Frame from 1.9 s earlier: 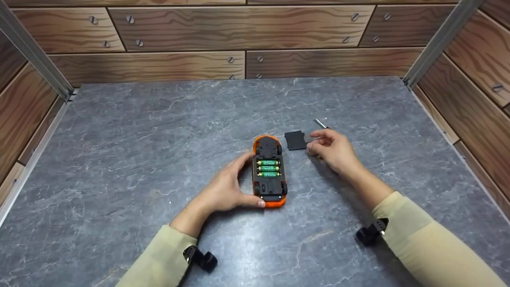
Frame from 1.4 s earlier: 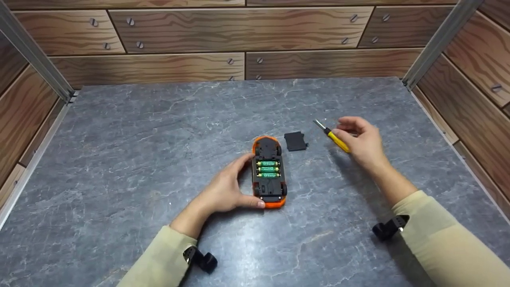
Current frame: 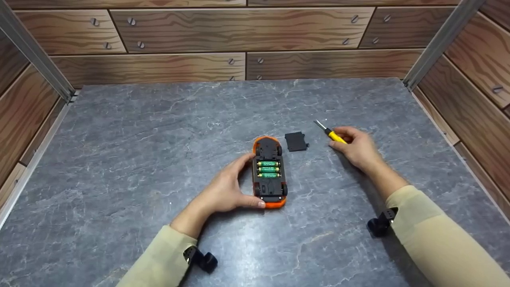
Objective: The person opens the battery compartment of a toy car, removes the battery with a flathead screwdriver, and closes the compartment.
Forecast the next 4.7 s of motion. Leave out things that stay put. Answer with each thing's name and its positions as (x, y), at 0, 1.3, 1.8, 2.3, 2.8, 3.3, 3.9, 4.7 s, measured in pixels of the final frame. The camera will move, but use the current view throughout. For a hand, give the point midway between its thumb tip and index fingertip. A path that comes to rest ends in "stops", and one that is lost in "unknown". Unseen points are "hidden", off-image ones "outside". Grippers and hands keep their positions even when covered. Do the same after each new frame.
yellow-handled flathead screwdriver: (332, 136) (334, 123) (323, 127) (316, 130) (308, 134) (302, 142) (301, 143) (299, 144)
right hand: (337, 141) (343, 128) (337, 129) (329, 129) (315, 137) (309, 144) stops

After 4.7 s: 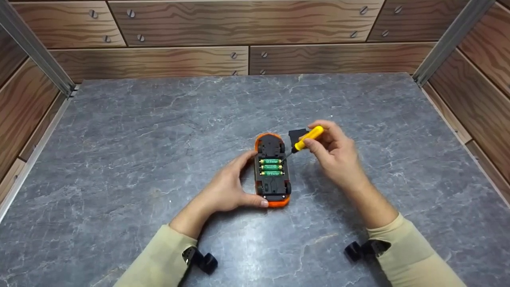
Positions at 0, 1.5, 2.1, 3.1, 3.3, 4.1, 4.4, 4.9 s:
right hand: (313, 138) (318, 140) (320, 139) (321, 138) (321, 137) stops

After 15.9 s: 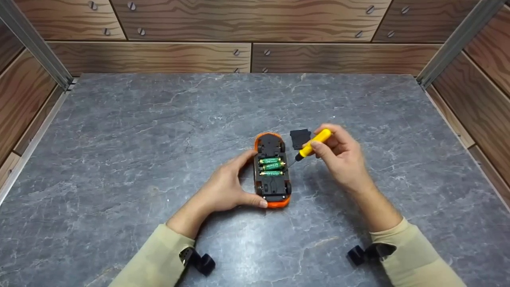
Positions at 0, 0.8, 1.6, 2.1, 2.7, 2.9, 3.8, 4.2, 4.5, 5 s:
right hand: (319, 143) (314, 147) (310, 150) (315, 146) (319, 144) (319, 144) stops

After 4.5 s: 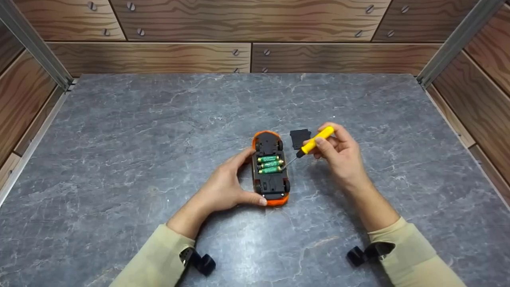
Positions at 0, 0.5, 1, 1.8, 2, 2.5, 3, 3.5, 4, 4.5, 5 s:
yellow-handled flathead screwdriver: (308, 147) (307, 148) (308, 147) (308, 147) (308, 146) (315, 142) (340, 127) (349, 123) (351, 123) (349, 125) (343, 126)
right hand: (321, 140) (320, 140) (321, 139) (321, 139) (322, 139) (331, 135) (358, 124) (367, 123) (367, 126) (364, 129) (356, 133)

